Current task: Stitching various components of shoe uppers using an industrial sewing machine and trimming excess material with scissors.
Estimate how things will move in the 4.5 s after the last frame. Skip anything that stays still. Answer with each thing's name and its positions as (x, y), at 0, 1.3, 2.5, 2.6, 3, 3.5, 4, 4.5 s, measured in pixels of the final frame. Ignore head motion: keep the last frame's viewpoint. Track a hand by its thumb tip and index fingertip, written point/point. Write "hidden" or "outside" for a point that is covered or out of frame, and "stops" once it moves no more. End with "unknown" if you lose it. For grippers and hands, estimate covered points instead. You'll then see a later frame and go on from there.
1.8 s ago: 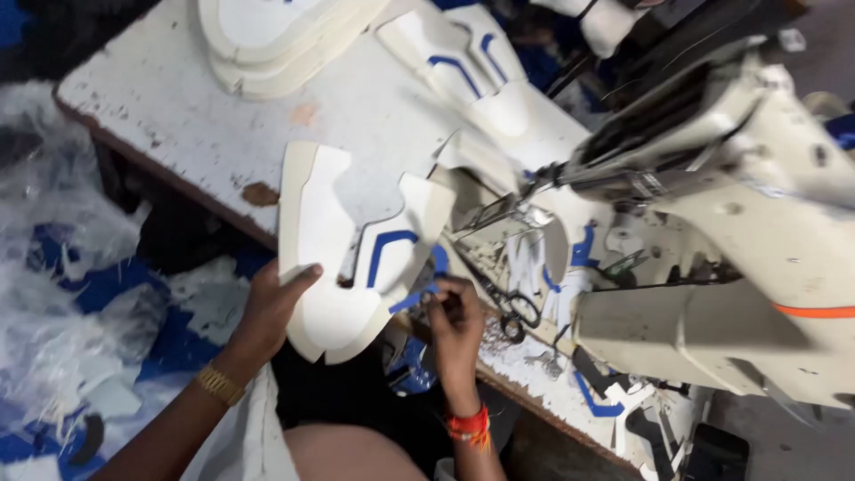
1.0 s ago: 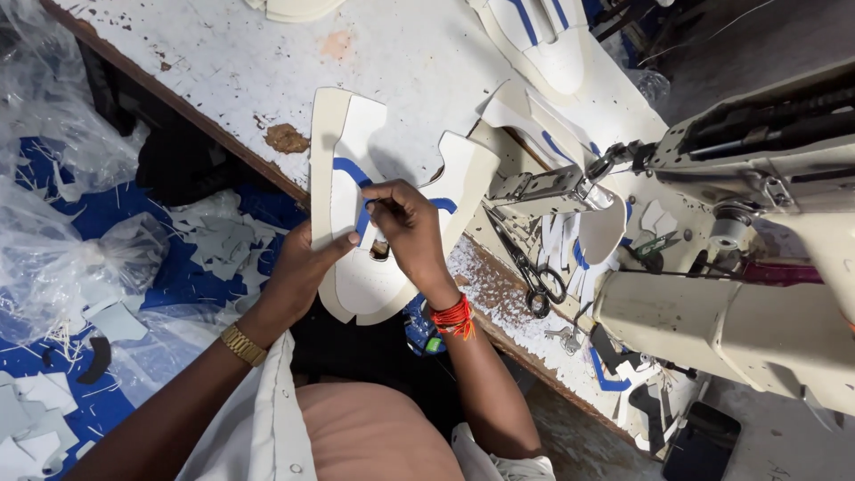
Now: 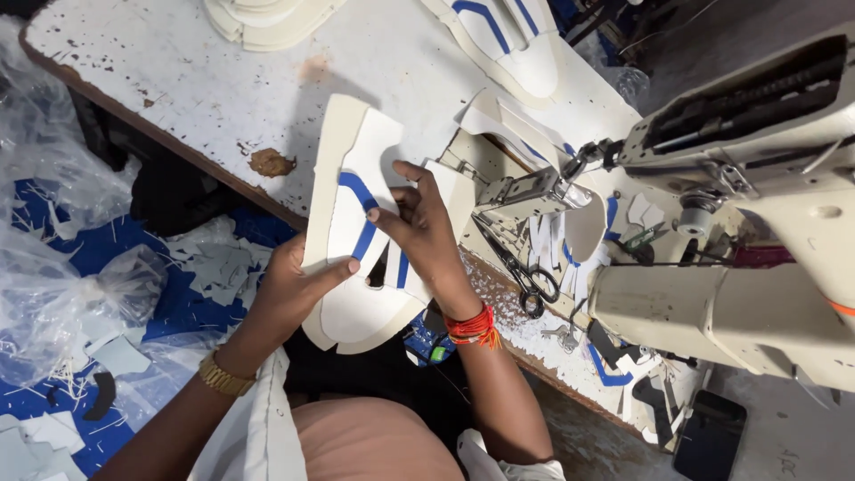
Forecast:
white shoe upper: (374, 240) (379, 237) (432, 269) (440, 269) (437, 253) (440, 214) (443, 206) (441, 188)
blue angled trim strip: (369, 211) (384, 214) (453, 263) (468, 270) (484, 251) (488, 213) (494, 208) (491, 199)
left hand: (354, 263)/(352, 245) (370, 269)/(381, 244) (410, 293)/(424, 280) (420, 294)/(440, 281) (443, 252)/(466, 248) (457, 202)/(472, 204) (467, 193)/(477, 196) (466, 177)/(476, 186)
right hand: (374, 213)/(394, 169) (383, 218)/(379, 192) (464, 256)/(461, 240) (477, 266)/(478, 249) (506, 252)/(507, 233) (516, 222)/(524, 200) (513, 223)/(525, 197) (512, 224)/(532, 194)

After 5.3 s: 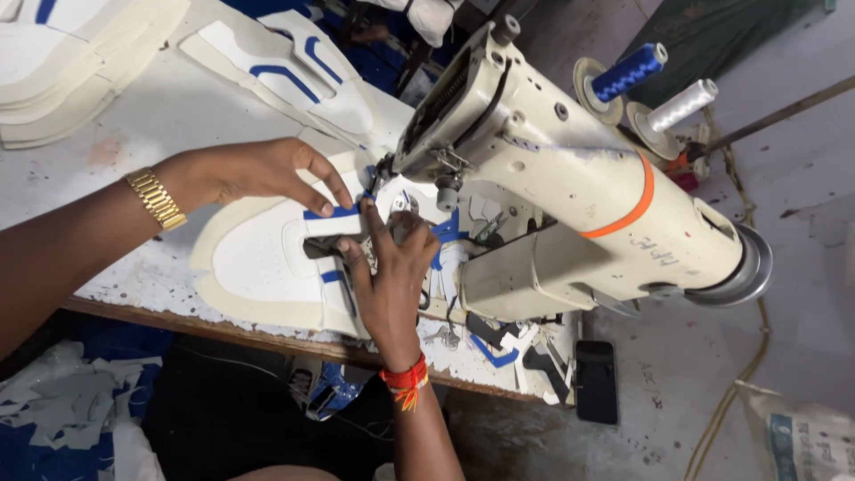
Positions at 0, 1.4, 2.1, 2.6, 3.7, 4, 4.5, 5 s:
white shoe upper: (307, 243) (365, 267) (368, 261) (382, 261) (393, 256) (394, 251) (399, 234) (409, 223)
blue angled trim strip: (354, 207) (371, 195) (369, 196) (374, 194) (379, 201) (380, 198) (384, 172) (380, 160)
left hand: (331, 222)/(346, 212) (363, 234)/(369, 215) (365, 232)/(370, 210) (374, 230)/(382, 215) (375, 247)/(380, 219) (374, 247)/(379, 218) (382, 215)/(378, 203) (381, 213)/(377, 181)
right hand: (341, 242)/(368, 201) (392, 248)/(379, 208) (401, 242)/(380, 204) (433, 327)/(425, 300) (419, 281)/(435, 272) (411, 281)/(430, 276) (424, 250)/(443, 246) (438, 247)/(463, 226)

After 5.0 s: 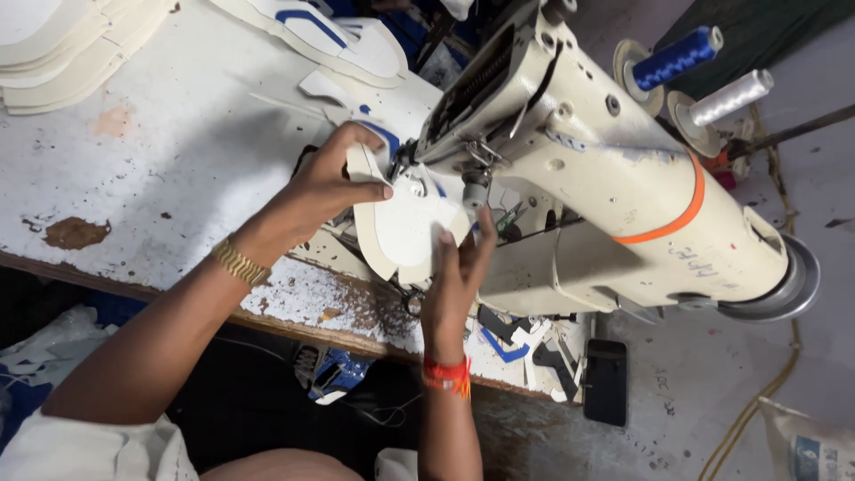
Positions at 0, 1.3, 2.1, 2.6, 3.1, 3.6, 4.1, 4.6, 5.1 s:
white shoe upper: (417, 207) (388, 191) (388, 191) (357, 212) (372, 207) (382, 198) (391, 194) (385, 187) (379, 182)
blue angled trim strip: (390, 138) (364, 151) (364, 151) (329, 202) (358, 220) (378, 223) (382, 201) (390, 183) (391, 176)
black metal scissors: hidden (301, 251) (355, 297) hidden hidden hidden hidden hidden hidden
white shoe upper: (341, 100) (240, 95) hidden hidden hidden hidden hidden hidden hidden
left hand: (388, 195)/(385, 161) (306, 168)/(305, 161) (331, 50)/(346, 39) (381, 181)/(381, 172) (373, 188)/(376, 164) (374, 213)/(372, 168) (376, 185)/(376, 151) (386, 158)/(394, 134) (390, 151)/(402, 139)
right hand: (446, 234)/(474, 213) (312, 279)/(329, 237) (378, 340)/(382, 302) (394, 255)/(401, 206) (419, 227)/(412, 175) (408, 241)/(402, 205) (410, 218)/(406, 182) (395, 217)/(414, 167) (431, 226)/(421, 171)

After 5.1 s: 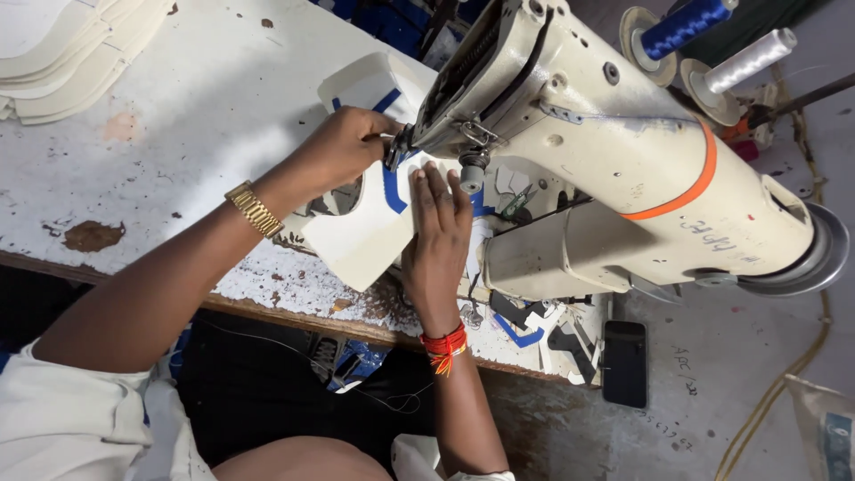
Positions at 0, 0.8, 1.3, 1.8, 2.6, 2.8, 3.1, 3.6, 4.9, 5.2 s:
white shoe upper: (378, 180) (379, 163) (388, 158) (381, 172) (371, 157) stops
blue angled trim strip: (390, 174) (388, 170) (422, 158) hidden hidden hidden hidden hidden hidden hidden
white shoe upper: (33, 20) (33, 20) (33, 20) (33, 20) outside (143, 188) (195, 286) (258, 290) (215, 304) (204, 302)
blue angled trim strip: hidden hidden hidden hidden hidden hidden hidden (472, 218) (375, 317) (256, 284)
left hand: (388, 148)/(399, 136) (379, 168)/(374, 135) (388, 145)/(409, 130) (282, 91)/(270, 61) (128, 65)/(62, 23) (230, 252)/(173, 191) (182, 336)/(109, 306) (218, 314)/(221, 293) stops
right hand: (432, 222)/(418, 167) (419, 212)/(412, 163) (408, 222)/(414, 169) (407, 247)/(437, 207) (380, 304)/(383, 273) (268, 309)/(283, 258) (248, 293)/(239, 269) (371, 319)/(363, 290) (407, 307)/(389, 292) (278, 281)/(272, 264)

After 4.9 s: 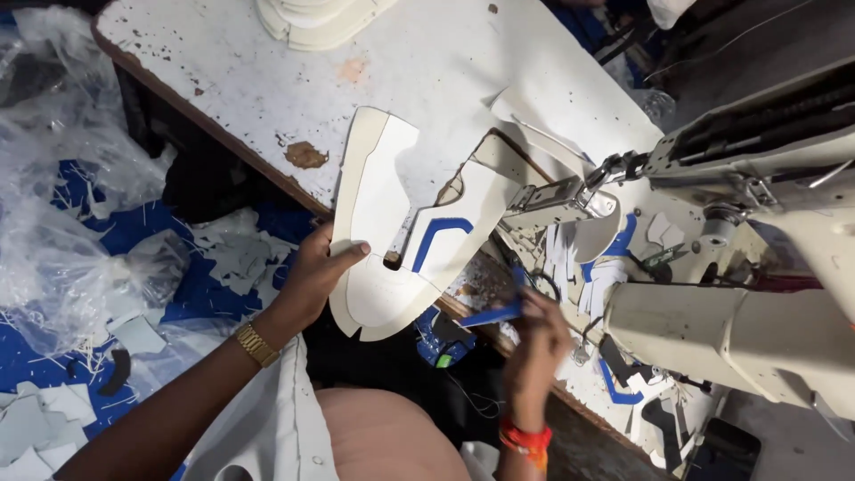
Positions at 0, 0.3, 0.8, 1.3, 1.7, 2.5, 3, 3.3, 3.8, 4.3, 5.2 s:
white shoe upper: (398, 240) (389, 235) (386, 231) (386, 231) (394, 241) (403, 236) (414, 246) (426, 251) (457, 251) (493, 276) (522, 235)
blue angled trim strip: (508, 307) (419, 235) (382, 207) (380, 206) (389, 212) (399, 206) (412, 213) (424, 212) (457, 207) (489, 237) (530, 234)
left hand: (366, 247)/(368, 234) (366, 250)/(369, 231) (368, 245)/(371, 226) (373, 251)/(372, 230) (378, 256)/(374, 230) (380, 253)/(372, 221) (396, 264)/(406, 232) (403, 269)/(417, 241) (431, 257)/(445, 238) (434, 275)/(458, 261) (484, 228)/(508, 229)
right hand: (533, 311)/(523, 289) (431, 239)/(434, 222) (390, 215)/(386, 199) (387, 215)/(384, 200) (412, 206)/(423, 183) (401, 209)/(411, 178) (414, 215)/(406, 193) (425, 218)/(419, 194) (457, 213)/(453, 187) (492, 227)/(489, 199) (545, 239)/(554, 218)

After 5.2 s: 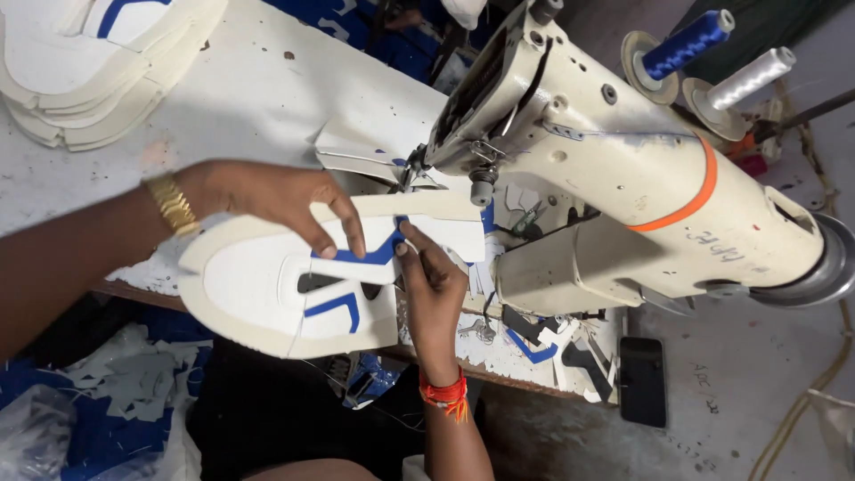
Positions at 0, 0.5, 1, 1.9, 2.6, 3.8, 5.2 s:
white shoe upper: (321, 271) (317, 235) (311, 220) (335, 237) (378, 237) (421, 240) (429, 210)
blue angled trim strip: (378, 255) (375, 222) (372, 216) (390, 205) (405, 178) (410, 188) (412, 143)
left hand: (331, 267)/(361, 257) (333, 216)/(356, 216) (330, 203)/(353, 207) (359, 221)/(379, 209) (380, 220)/(394, 201) (401, 231)/(408, 203) (411, 181)/(409, 173)
right hand: (402, 252)/(406, 231) (404, 228)/(407, 202) (393, 228)/(405, 193) (391, 231)/(406, 191) (404, 237)/(412, 196) (498, 273)/(532, 236) (471, 269)/(462, 255)

